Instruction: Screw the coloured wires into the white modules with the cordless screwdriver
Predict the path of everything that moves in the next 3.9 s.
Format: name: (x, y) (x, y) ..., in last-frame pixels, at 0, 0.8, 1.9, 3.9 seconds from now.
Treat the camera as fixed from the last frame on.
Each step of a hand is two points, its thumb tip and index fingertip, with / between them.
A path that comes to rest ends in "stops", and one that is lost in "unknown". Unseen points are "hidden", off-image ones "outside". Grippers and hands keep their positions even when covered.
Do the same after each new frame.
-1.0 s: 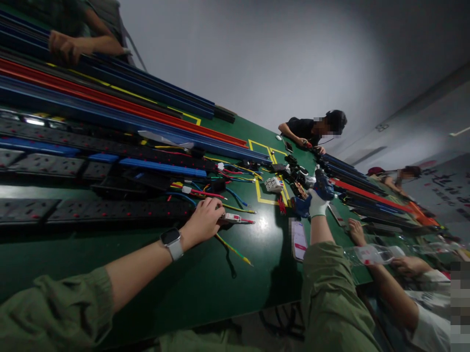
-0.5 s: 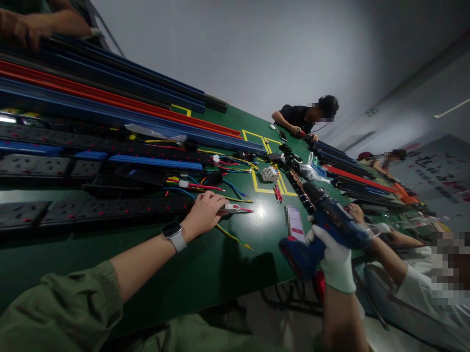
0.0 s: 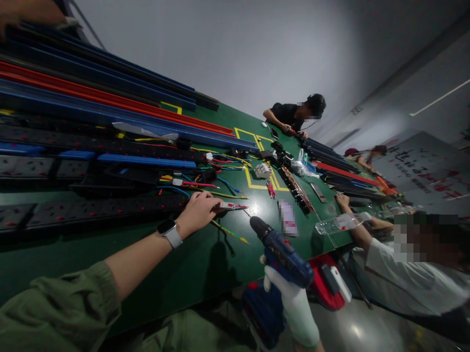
blue cordless screwdriver: (283, 266) (267, 265) hidden hidden

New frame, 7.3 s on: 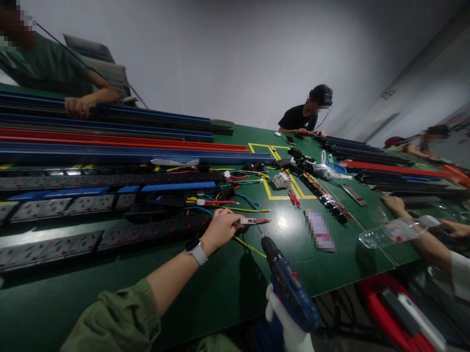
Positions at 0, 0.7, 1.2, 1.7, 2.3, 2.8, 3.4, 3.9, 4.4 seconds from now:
right hand: (278, 288)/(276, 279) (270, 287)/(267, 287) unknown

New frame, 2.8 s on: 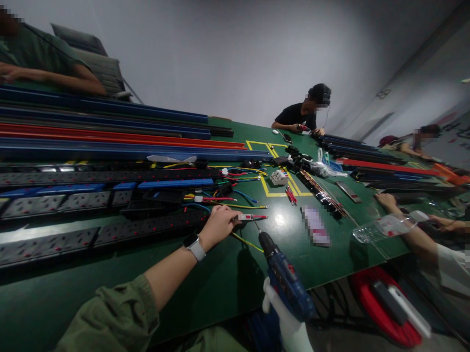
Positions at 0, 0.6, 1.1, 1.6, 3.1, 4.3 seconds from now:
right hand: (265, 279)/(265, 286) (266, 281)/(265, 281) (265, 280)/(265, 285) (271, 282)/(271, 271) (266, 281)/(264, 285) (266, 281)/(264, 284)

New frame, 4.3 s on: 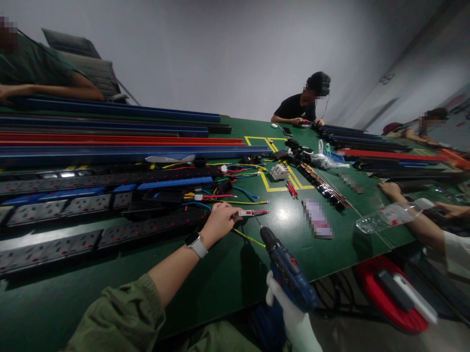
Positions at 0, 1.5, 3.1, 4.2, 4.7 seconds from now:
left hand: (241, 217)/(245, 213) (241, 216)/(245, 212) (235, 216)/(241, 211) (226, 199)/(232, 192) (231, 196)/(234, 195)

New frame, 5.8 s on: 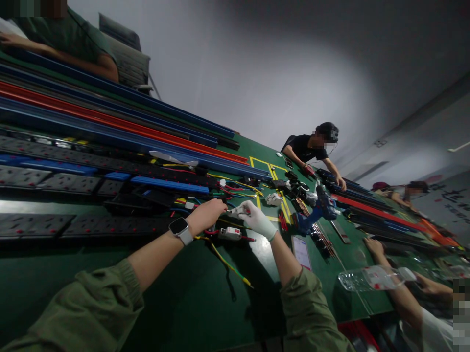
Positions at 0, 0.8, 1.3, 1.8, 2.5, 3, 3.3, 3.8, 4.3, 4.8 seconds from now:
right hand: (241, 214)/(240, 209) (272, 217)/(274, 209) (311, 206)/(314, 202) (323, 228)/(324, 223) (257, 264)/(258, 258) (248, 263)/(249, 254) (250, 261)/(252, 246) (251, 261)/(251, 253) (253, 267)/(250, 267) (254, 268)/(253, 268)

